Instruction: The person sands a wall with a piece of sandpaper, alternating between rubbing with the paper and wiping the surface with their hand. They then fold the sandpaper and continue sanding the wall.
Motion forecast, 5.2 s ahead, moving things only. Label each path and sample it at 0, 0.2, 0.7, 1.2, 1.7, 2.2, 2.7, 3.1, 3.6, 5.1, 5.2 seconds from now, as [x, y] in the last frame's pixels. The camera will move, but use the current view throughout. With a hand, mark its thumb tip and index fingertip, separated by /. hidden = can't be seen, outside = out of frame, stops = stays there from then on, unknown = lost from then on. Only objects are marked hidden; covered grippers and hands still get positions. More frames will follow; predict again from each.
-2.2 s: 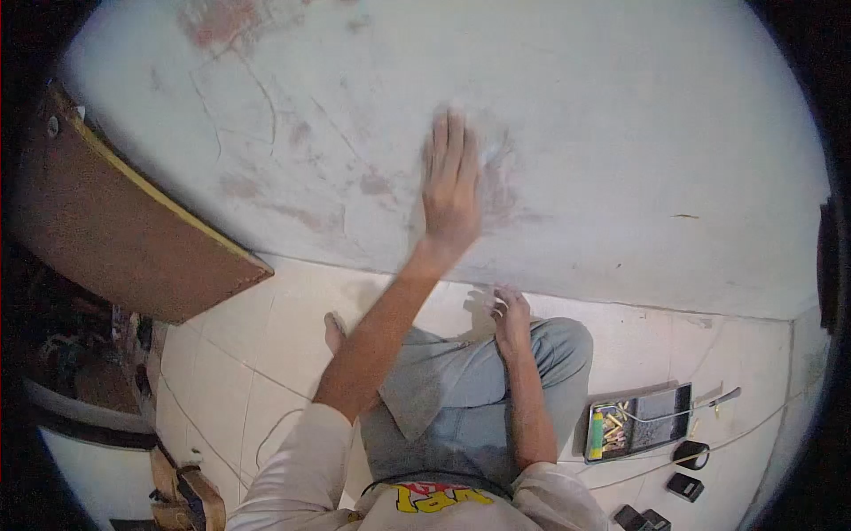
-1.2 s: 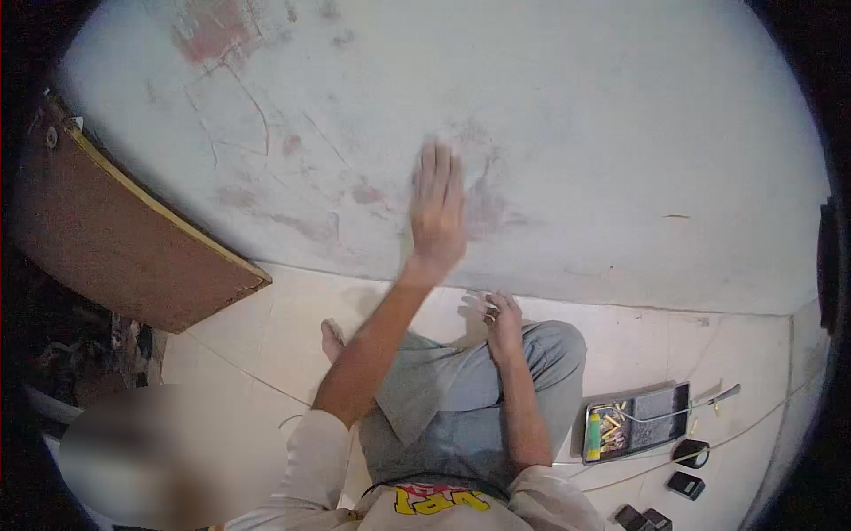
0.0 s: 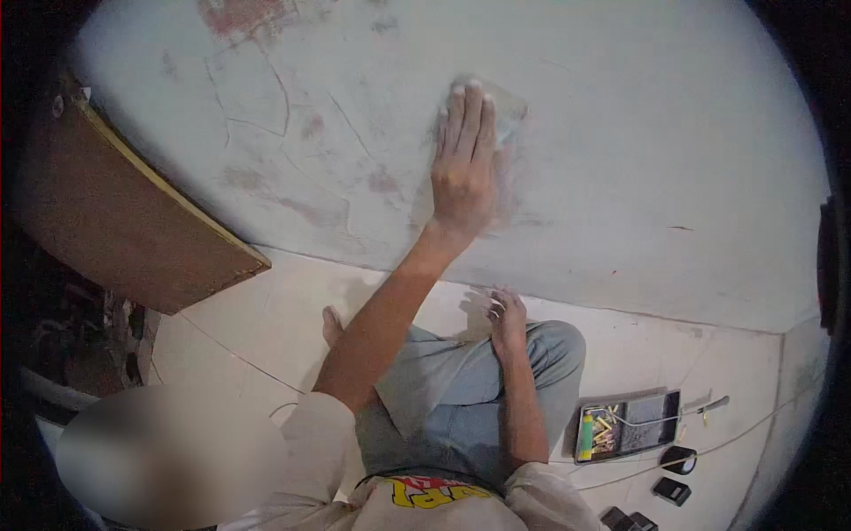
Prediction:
folded sandpaper: [484, 115] [469, 223] [462, 233] [463, 288] [486, 291] [500, 171] [488, 198] [484, 222] [477, 171] [463, 222] [467, 217]
cigarette: [495, 301] [491, 301] [491, 300] [484, 307] [466, 312] [458, 292] [458, 288] stops
left hand: [495, 144]/[484, 94] [474, 240]/[474, 208] [464, 255]/[465, 219] [448, 272]/[463, 273] [468, 281]/[477, 273] [465, 284]/[466, 280] [464, 290]/[461, 281] [463, 287]/[463, 283] [457, 283]/[458, 282] stops
right hand: [502, 289]/[496, 283] [500, 290]/[496, 283] [501, 290]/[496, 282] [497, 285]/[489, 280] [490, 284]/[489, 285] [494, 192]/[476, 164] [490, 213]/[478, 192] [496, 224]/[475, 204] [470, 182]/[453, 147] [449, 225]/[446, 199] [452, 224]/[445, 203]

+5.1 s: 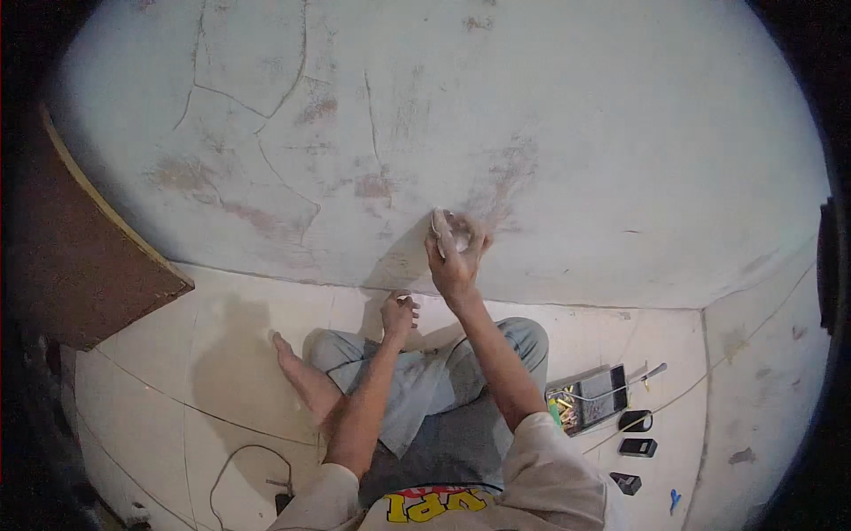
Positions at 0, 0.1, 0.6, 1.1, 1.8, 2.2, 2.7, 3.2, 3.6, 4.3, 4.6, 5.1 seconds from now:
folded sandpaper: [453, 231] [452, 226] [513, 203] [467, 215] [523, 156] [467, 198] [471, 187] [479, 180] [433, 242] [512, 174] [438, 263] [485, 252]
right hand: [434, 234]/[440, 208] [432, 233]/[432, 212] [504, 204]/[501, 182] [465, 230]/[456, 205] [498, 173]/[496, 141] [464, 220]/[452, 187] [469, 205]/[457, 174] [478, 198]/[465, 167] [436, 258]/[414, 237] [481, 207]/[477, 176] [443, 275]/[423, 259] [483, 263]/[471, 244]

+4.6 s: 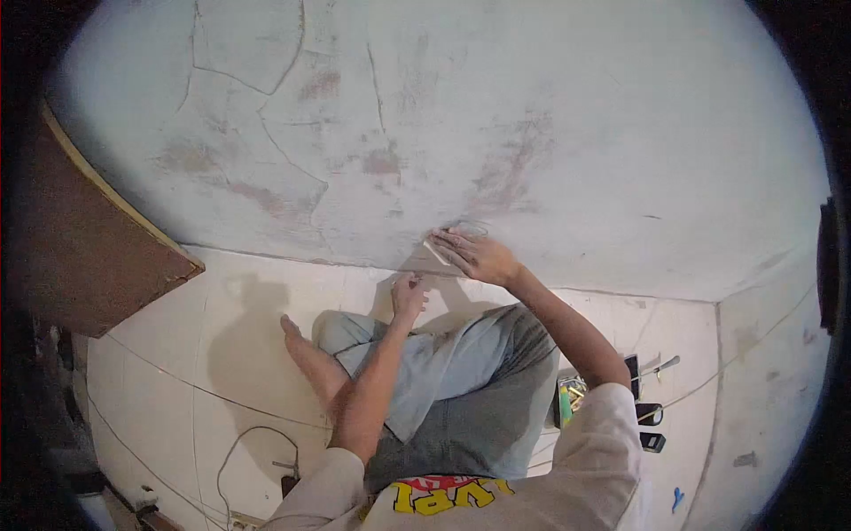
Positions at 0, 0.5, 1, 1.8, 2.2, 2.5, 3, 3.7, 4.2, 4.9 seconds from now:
folded sandpaper: [451, 244] [499, 233] [438, 199] [524, 225] [386, 176] [539, 225] [424, 185] [436, 200] [395, 174] [365, 167]
right hand: [456, 256]/[435, 239] [498, 245]/[484, 224] [441, 215]/[422, 191] [521, 238]/[505, 217] [399, 200]/[382, 170] [528, 237]/[514, 217] [425, 210]/[404, 180] [440, 217]/[419, 189] [392, 198]/[371, 167] [362, 189]/[342, 160]

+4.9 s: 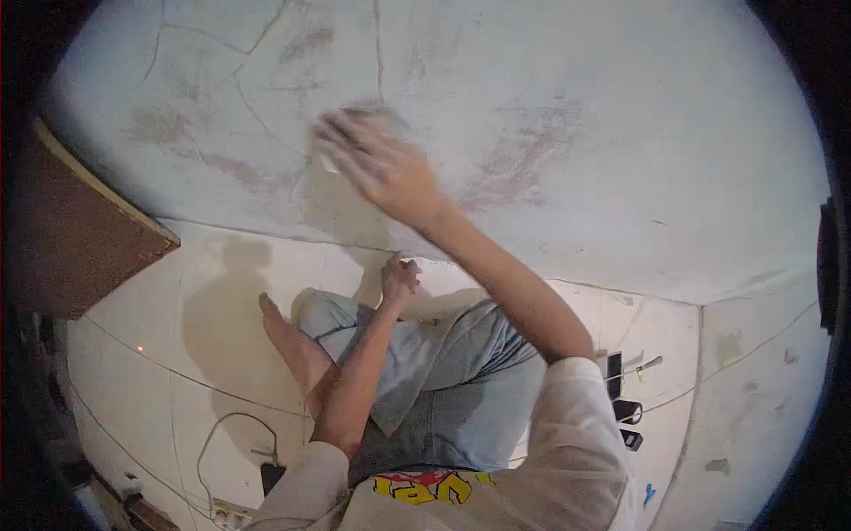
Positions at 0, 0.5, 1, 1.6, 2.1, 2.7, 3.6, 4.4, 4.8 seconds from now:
folded sandpaper: [356, 139] [538, 216] [507, 202] [408, 154] [429, 155] [529, 212] [403, 128] [414, 139] [529, 218]
right hand: [351, 164]/[331, 130] [523, 227]/[513, 206] [498, 218]/[482, 193] [400, 178]/[380, 144] [425, 179]/[410, 148] [513, 218]/[500, 196] [392, 143]/[368, 112] [396, 150]/[371, 118] [519, 223]/[506, 198]

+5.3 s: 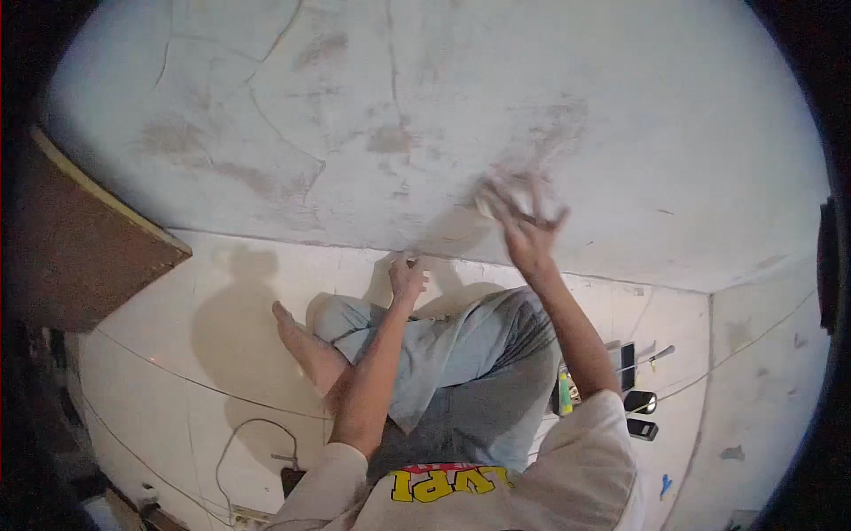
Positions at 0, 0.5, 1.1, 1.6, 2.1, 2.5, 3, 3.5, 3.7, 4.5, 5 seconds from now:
folded sandpaper: [512, 196] [406, 134] [443, 150] [516, 195] [516, 207] [431, 128] [520, 205] [525, 207] [507, 197] [489, 201] [494, 222]
right hand: [504, 207]/[487, 181] [402, 151]/[375, 124] [431, 164]/[412, 137] [496, 198]/[489, 178] [496, 216]/[491, 195] [414, 145]/[397, 112] [504, 216]/[492, 193] [501, 214]/[495, 191] [492, 203]/[482, 186] [475, 213]/[466, 188] [488, 238]/[478, 209]

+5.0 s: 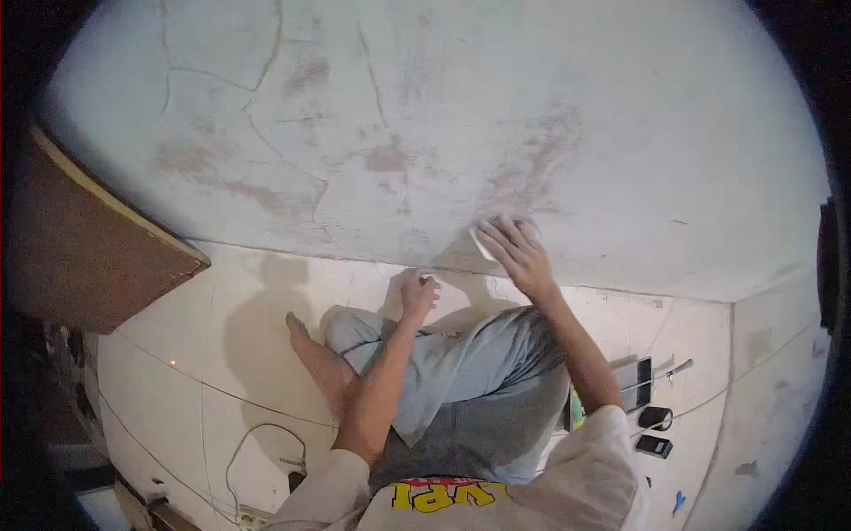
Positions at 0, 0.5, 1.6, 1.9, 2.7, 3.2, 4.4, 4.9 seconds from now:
folded sandpaper: [501, 238] [356, 176] [510, 232] [382, 191] [336, 164] [484, 231] [387, 190] [409, 193]
left hand: [430, 273]/[431, 270] [428, 272]/[428, 269] [438, 272]/[437, 267] [435, 273]/[433, 267] [438, 277]/[440, 282] stops
right hand: [496, 254]/[485, 225] [356, 197]/[331, 159] [509, 244]/[484, 219] [393, 215]/[356, 183] [345, 188]/[311, 157] [490, 243]/[466, 220] [395, 208]/[365, 179] [414, 211]/[385, 185]

